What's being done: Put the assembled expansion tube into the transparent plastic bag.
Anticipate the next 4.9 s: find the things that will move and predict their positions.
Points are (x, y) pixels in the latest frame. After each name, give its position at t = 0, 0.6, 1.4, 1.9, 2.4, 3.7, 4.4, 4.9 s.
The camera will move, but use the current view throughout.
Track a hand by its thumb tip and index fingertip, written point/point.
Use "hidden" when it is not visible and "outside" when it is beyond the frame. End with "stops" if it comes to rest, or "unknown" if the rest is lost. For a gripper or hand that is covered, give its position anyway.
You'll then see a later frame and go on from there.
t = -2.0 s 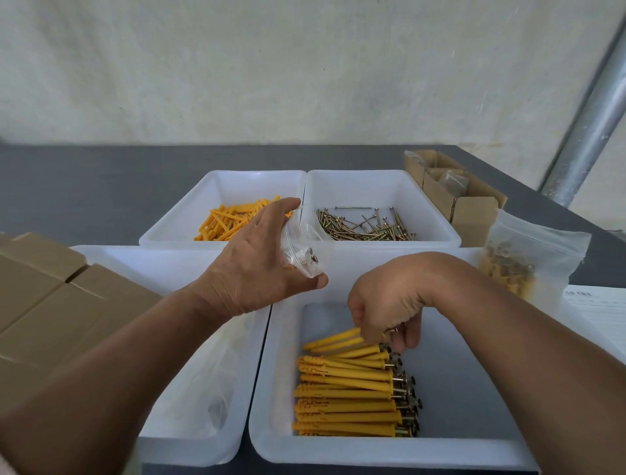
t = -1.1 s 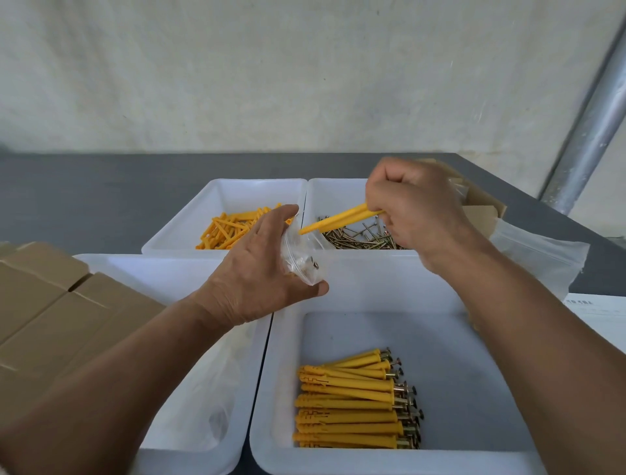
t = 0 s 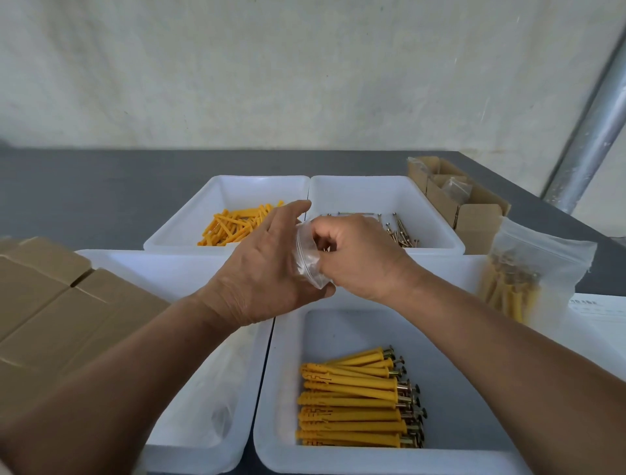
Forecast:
pair of yellow expansion tubes with screws: (356, 357) (356, 357) (348, 356) (344, 338) (352, 255) (311, 239) hidden hidden
right hand: (304, 251)/(295, 252) (361, 255)/(344, 266) (374, 366)/(372, 350) (375, 333)/(367, 331) (356, 224)/(356, 233) (304, 244)/(307, 236) (355, 364)/(377, 350) (376, 401)/(380, 368)

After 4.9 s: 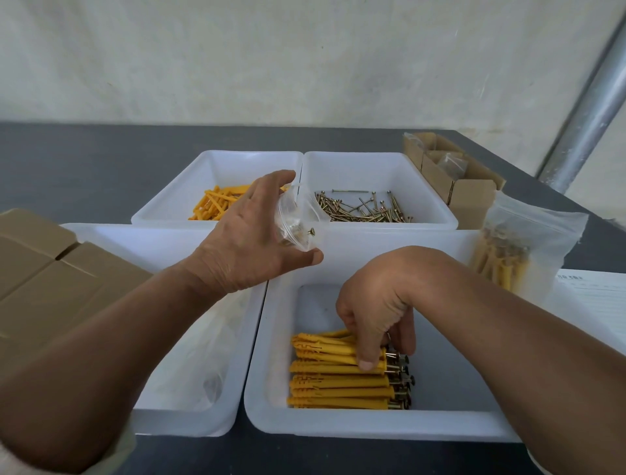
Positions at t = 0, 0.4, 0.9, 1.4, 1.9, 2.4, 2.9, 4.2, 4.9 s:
pair of yellow expansion tubes with screws: (342, 353) (342, 353) (340, 337) (343, 247) (331, 192) (308, 203) hidden hidden hidden
pair of yellow expansion tubes with screws: hidden hidden hidden (355, 321) (355, 321) (355, 321) (355, 321) (339, 319) (337, 318)
right hand: (366, 370)/(371, 340) (373, 356)/(378, 343) (359, 327)/(354, 329) (347, 222)/(349, 232) (351, 175)/(350, 184) (290, 203)/(306, 195) (330, 189)/(311, 196) (364, 321)/(370, 315) (368, 323)/(376, 322)

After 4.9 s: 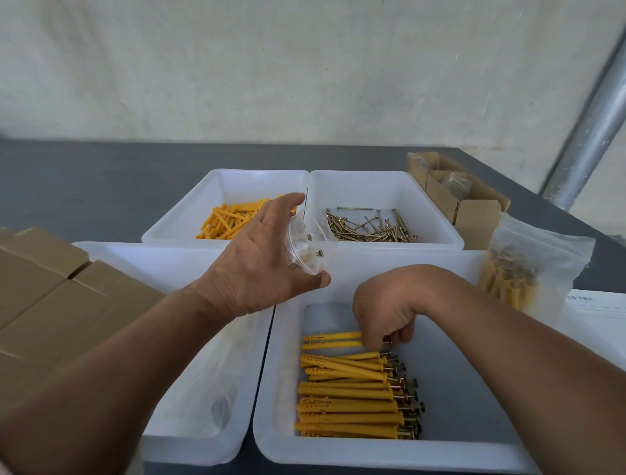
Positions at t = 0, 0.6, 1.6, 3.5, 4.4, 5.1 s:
pair of yellow expansion tubes with screws: (344, 340) (349, 250) (316, 223) hidden hidden hidden
pair of yellow expansion tubes with screws: hidden hidden (350, 366) (346, 363) (361, 206) (311, 221)
right hand: (376, 345)/(384, 344) (360, 220)/(361, 234) (297, 228)/(310, 215) (373, 374)/(384, 361) (390, 175)/(388, 187) (315, 210)/(317, 209)

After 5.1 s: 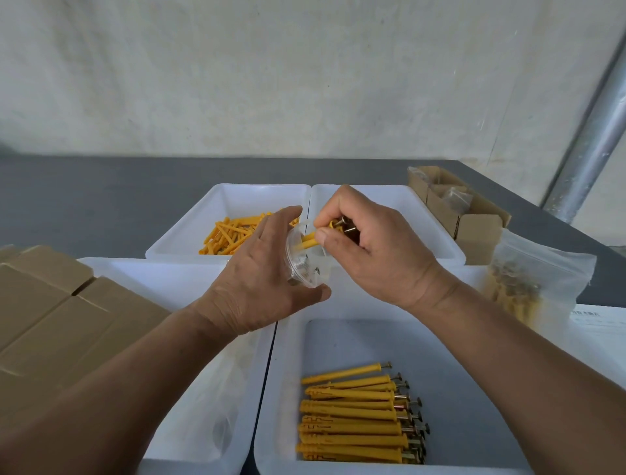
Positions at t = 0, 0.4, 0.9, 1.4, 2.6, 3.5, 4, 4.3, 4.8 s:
transparent plastic zip bag: (306, 258) (303, 258) (303, 258) (306, 261) (296, 270) (281, 278) (282, 278) (280, 279) (279, 282)
pair of yellow expansion tubes with screws: (349, 377) (349, 377) (349, 377) (349, 377) (349, 379) (332, 343) (349, 223) (312, 237) (299, 248)
left hand: (332, 290)/(302, 205) (330, 292)/(302, 207) (330, 291)/(304, 206) (332, 289)/(307, 207) (295, 252)/(300, 240) (276, 234)/(275, 241) (275, 228)/(272, 239) (274, 223)/(272, 236) (285, 223)/(281, 233)
right hand: (317, 228)/(319, 226) (312, 238)/(306, 236) (311, 235)/(290, 243) (337, 287)/(329, 287) (379, 387)/(378, 368) (350, 326)/(342, 325) (373, 191)/(369, 200) (335, 214)/(332, 222) (287, 253)/(289, 239)

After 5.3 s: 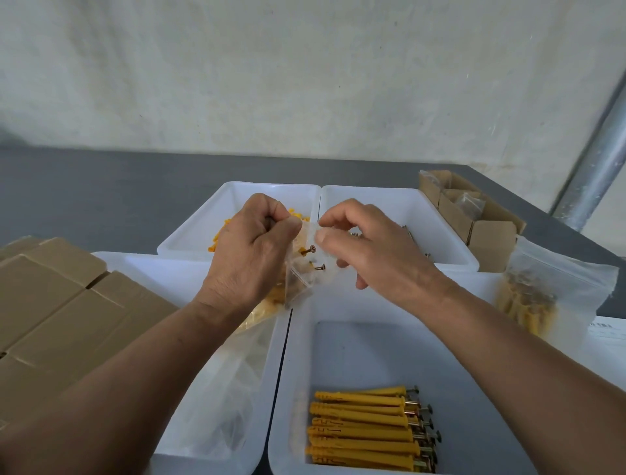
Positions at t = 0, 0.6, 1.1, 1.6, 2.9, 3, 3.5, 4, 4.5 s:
transparent plastic zip bag: (287, 281) (283, 283) (379, 267) (364, 318) (355, 245) (347, 238) (348, 236) (335, 226) (329, 220)
left hand: (294, 218)/(288, 229) (302, 212)/(296, 211) (315, 240)/(306, 215) (318, 262)/(322, 228) (373, 269)/(379, 238) (368, 260)/(371, 233) (357, 255)/(375, 226) (347, 222)/(360, 212) (354, 230)/(360, 212)
right hand: (318, 232)/(313, 226) (302, 240)/(295, 244) (380, 213)/(370, 208) (357, 273)/(354, 281) (373, 198)/(368, 194) (362, 218)/(362, 216) (370, 208)/(375, 224) (347, 225)/(349, 217) (355, 222)/(354, 196)

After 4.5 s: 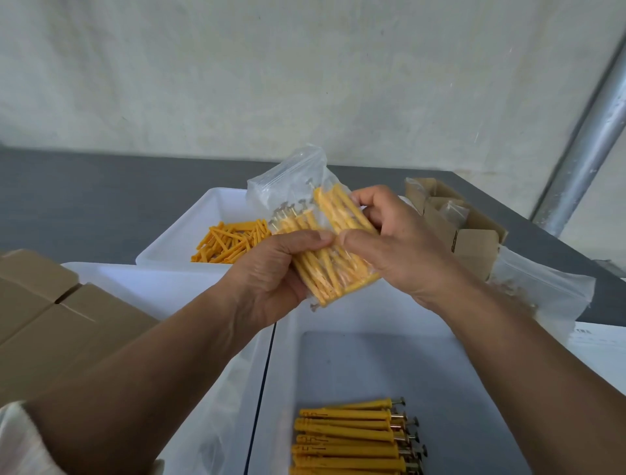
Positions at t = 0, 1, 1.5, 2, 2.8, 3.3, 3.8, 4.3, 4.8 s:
transparent plastic zip bag: (313, 230) (311, 220) (295, 215) (297, 210) (303, 204) (296, 198) (290, 201) (283, 211) (288, 207)
left hand: (339, 241)/(345, 222) (325, 231)/(337, 214) (311, 216)/(317, 202) (310, 235)/(332, 204) (326, 248)/(340, 206) (312, 207)/(326, 195) (316, 216)/(323, 195) (314, 216)/(308, 195) (304, 206)/(307, 191)
right hand: (338, 233)/(338, 207) (375, 217)/(382, 225) (371, 221)/(367, 210) (370, 207)/(369, 208) (379, 192)/(377, 190) (374, 195)/(368, 183) (369, 207)/(360, 193) (356, 211)/(348, 202) (375, 212)/(365, 204)

